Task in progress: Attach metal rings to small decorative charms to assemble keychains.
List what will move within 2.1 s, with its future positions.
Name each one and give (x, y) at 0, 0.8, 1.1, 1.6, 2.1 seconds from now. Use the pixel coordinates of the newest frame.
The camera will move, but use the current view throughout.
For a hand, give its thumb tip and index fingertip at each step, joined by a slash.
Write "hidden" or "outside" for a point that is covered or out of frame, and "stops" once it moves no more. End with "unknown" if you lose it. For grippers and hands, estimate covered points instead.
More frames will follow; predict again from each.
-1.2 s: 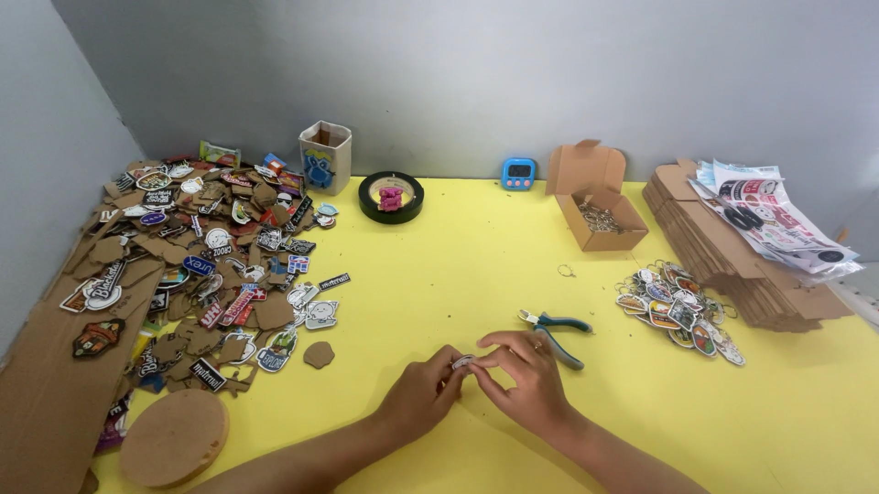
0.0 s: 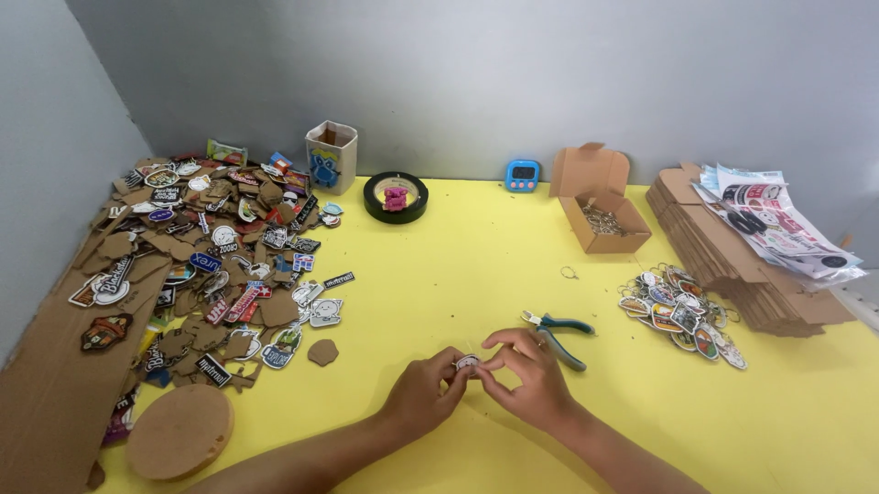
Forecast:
small round white printed charm: (467, 362) (464, 360) (459, 355) (464, 360) (451, 349)
left hand: (469, 371)/(465, 377) (467, 365)/(464, 372) (461, 357)/(460, 368) (467, 367)/(464, 376) (453, 352)/(453, 363)
right hand: (479, 366)/(489, 372) (488, 354)/(499, 349) (495, 355)/(496, 346) (471, 367)/(479, 359) (494, 361)/(497, 362)

